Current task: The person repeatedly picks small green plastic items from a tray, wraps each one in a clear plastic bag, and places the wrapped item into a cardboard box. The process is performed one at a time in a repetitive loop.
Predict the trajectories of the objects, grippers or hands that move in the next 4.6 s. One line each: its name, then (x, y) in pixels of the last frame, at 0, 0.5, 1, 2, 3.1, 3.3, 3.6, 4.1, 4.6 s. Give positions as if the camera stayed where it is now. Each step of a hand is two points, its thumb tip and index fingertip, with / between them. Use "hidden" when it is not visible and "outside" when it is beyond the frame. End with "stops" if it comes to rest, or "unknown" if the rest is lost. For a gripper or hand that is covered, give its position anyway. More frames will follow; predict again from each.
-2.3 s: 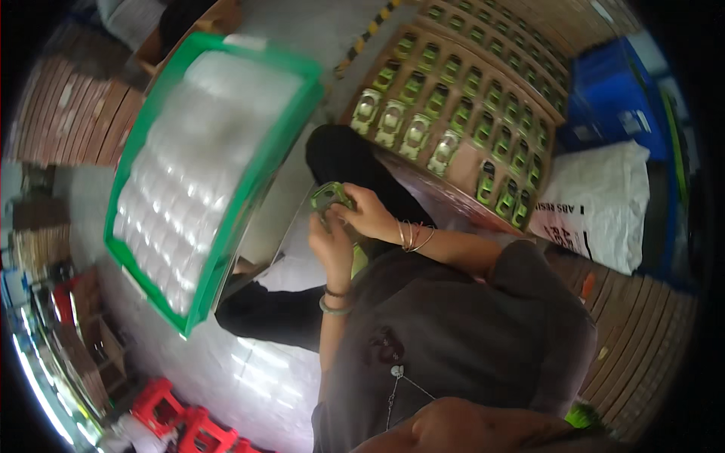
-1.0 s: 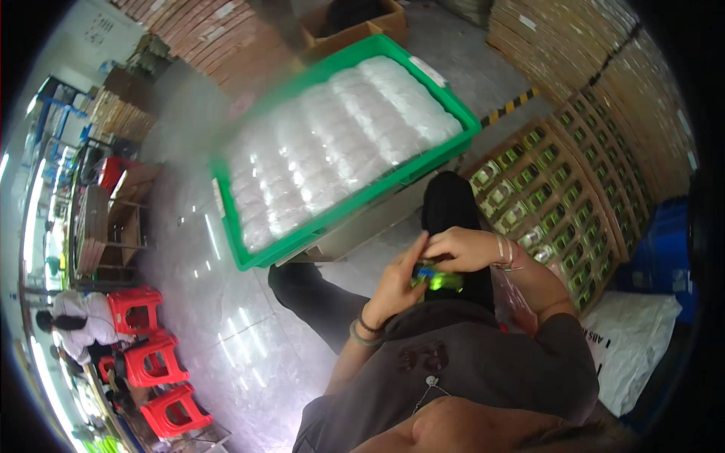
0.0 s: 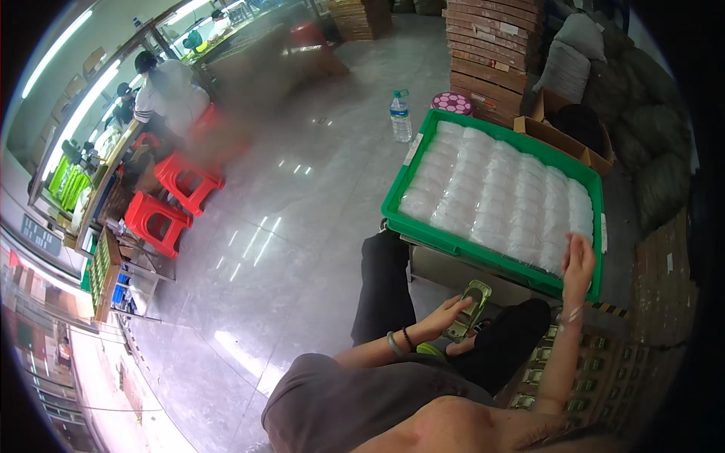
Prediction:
green toy car shell: (470, 308) (489, 306) (496, 311) (507, 317) (521, 323) (531, 336) (522, 428) (519, 436) (519, 436)
green toy car shell: outside outside outside outside outside outside outside outside (532, 377)
clear plastic window insert: (565, 256) (505, 310) (491, 303) (485, 314) (495, 319) (502, 325) hidden hidden hidden
left hand: (467, 298)/(473, 301) (470, 289)/(484, 299) (469, 293)/(485, 300) (476, 300)/(481, 316) (496, 312)/(491, 314) (502, 329)/(501, 326) (489, 335)/(491, 331) (478, 333)/(479, 332) (495, 361)/(524, 334)
right hand: (574, 238)/(565, 238) (518, 308)/(521, 303) (501, 307)/(505, 301) (499, 306)/(498, 299) (498, 316)/(501, 316) (501, 330)/(505, 326) (509, 426)/(509, 429) outside (516, 380)/(516, 367)

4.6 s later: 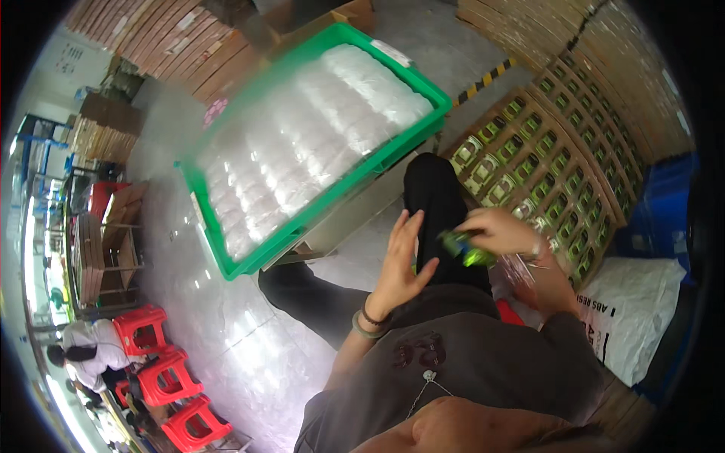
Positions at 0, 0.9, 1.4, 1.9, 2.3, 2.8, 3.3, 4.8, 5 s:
green toy car shell: (467, 248) (346, 260) (361, 240) (361, 241) (365, 245) (363, 242) (368, 242) (546, 271) (546, 271)
clear plastic window insert: hidden (316, 77) (365, 165) (358, 230) (371, 236) (371, 233) (374, 236) hidden hidden
left hand: (432, 257)/(423, 216) (358, 254)/(365, 247) (356, 238)/(385, 239) (345, 246)/(376, 236) (350, 245)/(378, 234) (353, 242)/(377, 235) (370, 236)/(376, 237) (400, 240)/(401, 235) (406, 241)/(408, 238)
right hand: (473, 242)/(460, 232) (320, 76)/(317, 65) (375, 141)/(369, 145) (379, 223)/(360, 215) (370, 223)/(360, 217) (369, 224)/(358, 218) (374, 228)/(361, 222) (563, 284)/(565, 284) (570, 297)/(572, 294)

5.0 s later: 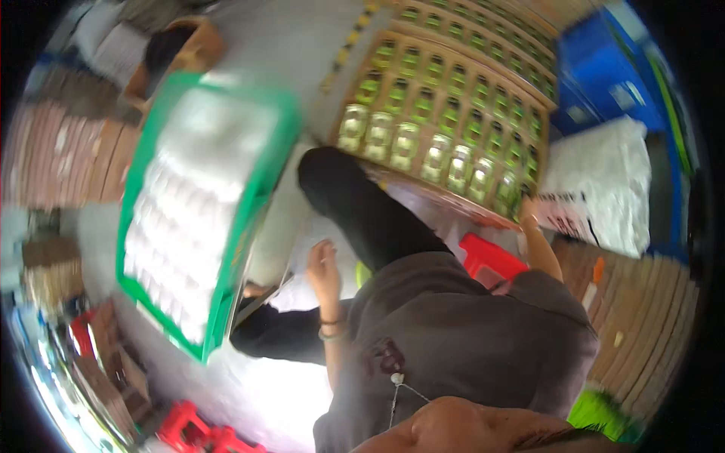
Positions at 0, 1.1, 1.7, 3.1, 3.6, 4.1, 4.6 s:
green toy car shell: (522, 204) (311, 274) (303, 270) (298, 260) (297, 260) (301, 264) (305, 263)
clear plastic window insert: hidden (242, 173) (240, 144) (253, 176) (271, 262) (289, 263) (300, 257)
left hand: (333, 245)/(334, 239) (314, 280)/(315, 267) (306, 274)/(308, 262) (278, 268)/(303, 247) (272, 272)/(299, 247) (279, 270)/(306, 248) (276, 269)/(307, 246)
right hand: (536, 199)/(537, 196) (257, 166)/(244, 163) (246, 137)/(240, 136) (264, 167)/(247, 155) (273, 241)/(264, 241) (278, 255)/(274, 252) (281, 251)/(279, 248)

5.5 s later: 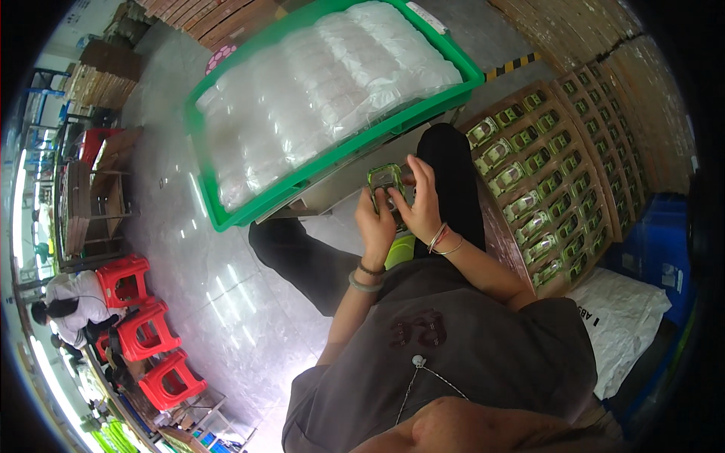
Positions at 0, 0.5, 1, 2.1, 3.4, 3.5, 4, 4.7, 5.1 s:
green toy car shell: (389, 195) (413, 186) (564, 288) hidden hidden hidden hidden (556, 286) (556, 286)
green toy car shell: (577, 266) (577, 266) (577, 266) (458, 209) (378, 198) (380, 199) (382, 202) (387, 208) (389, 200)
clear plastic window insert: (387, 190) (402, 185) hidden hidden hidden hidden hidden hidden hidden
clear plastic window insert: hidden hidden hidden hidden (368, 191) (369, 194) (376, 196) (384, 203) (388, 194)
left hand: (380, 189)/(382, 190) (405, 188)/(402, 190) (403, 207)/(405, 202) (440, 231)/(432, 191) (350, 202)/(378, 196) (350, 202)/(379, 196) (357, 203)/(386, 202) (379, 203)/(383, 202) (383, 196)/(385, 194)
right hand: (395, 186)/(394, 169) (409, 187)/(414, 186) (554, 284)/(556, 287) (468, 202)/(467, 189) (387, 181)/(377, 172) (381, 186)/(370, 178) (380, 181)/(372, 174) (391, 200)/(379, 186) (397, 190)/(392, 173)

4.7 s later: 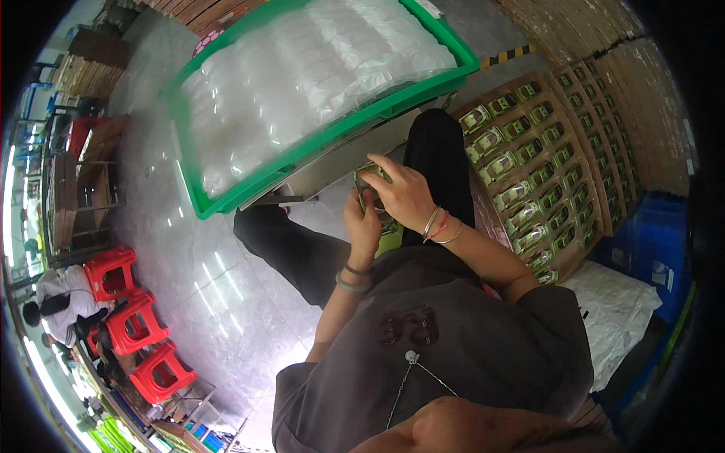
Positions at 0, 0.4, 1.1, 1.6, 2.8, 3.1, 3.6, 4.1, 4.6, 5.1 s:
green toy car shell: (375, 195) (379, 186) (385, 178) (431, 175) (554, 249) (568, 252) hidden hidden hidden hidden
green toy car shell: (565, 236) (565, 236) (565, 236) (565, 236) (565, 236) (565, 236) (563, 216) (351, 197) (354, 190) (352, 181)
clear plastic window insert: (373, 189) (377, 180) (383, 175) (416, 173) hidden hidden hidden hidden hidden hidden
clear plastic window insert: hidden hidden hidden hidden hidden hidden hidden hidden (327, 65) (348, 86)
left hand: (367, 189)/(372, 189) (372, 182)/(374, 181) (374, 176)/(376, 177) (417, 172)/(415, 173) (425, 188)/(428, 185) (411, 192)/(416, 191) (425, 199)/(421, 187) (339, 201)/(365, 193) (335, 190)/(363, 185) (328, 183)/(358, 178)
right hand: (380, 187)/(368, 172) (386, 176)/(382, 158) (386, 178)/(389, 172) (422, 175)/(424, 180) (548, 253)/(545, 255) (560, 247)/(564, 251) (562, 210)/(567, 209) (333, 105)/(325, 79) (331, 73)/(331, 59) (368, 72)/(360, 74)

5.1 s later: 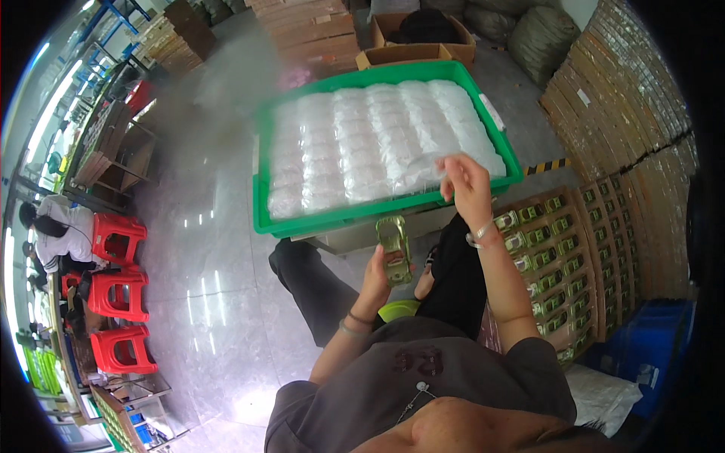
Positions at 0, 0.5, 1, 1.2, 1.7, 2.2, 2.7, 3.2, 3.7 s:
green toy car shell: (394, 249) (403, 248) (409, 256) (410, 256) (416, 245) (475, 269) (554, 337) hidden hidden
green toy car shell: (557, 318) (557, 318) (557, 318) (557, 318) (557, 318) (557, 318) (557, 318) (573, 316) (445, 290)
clear plastic window insert: (425, 170) (404, 235) (409, 248) (409, 248) (417, 241) hidden hidden hidden hidden
left hand: (377, 244)/(401, 247) (382, 242)/(409, 248) (389, 244)/(417, 252) (394, 246)/(417, 253) (408, 244)/(408, 250) (452, 264)/(453, 255) (414, 265)/(415, 263) (418, 272)/(418, 267) (427, 289)/(444, 263)
right hand: (444, 164)/(436, 163) (426, 239)/(418, 228) (413, 235)/(409, 230) (415, 235)/(410, 227) (419, 244)/(427, 229) (479, 263)/(484, 261) (557, 333)/(566, 340) (559, 325)/(569, 319) (458, 304)/(447, 286)

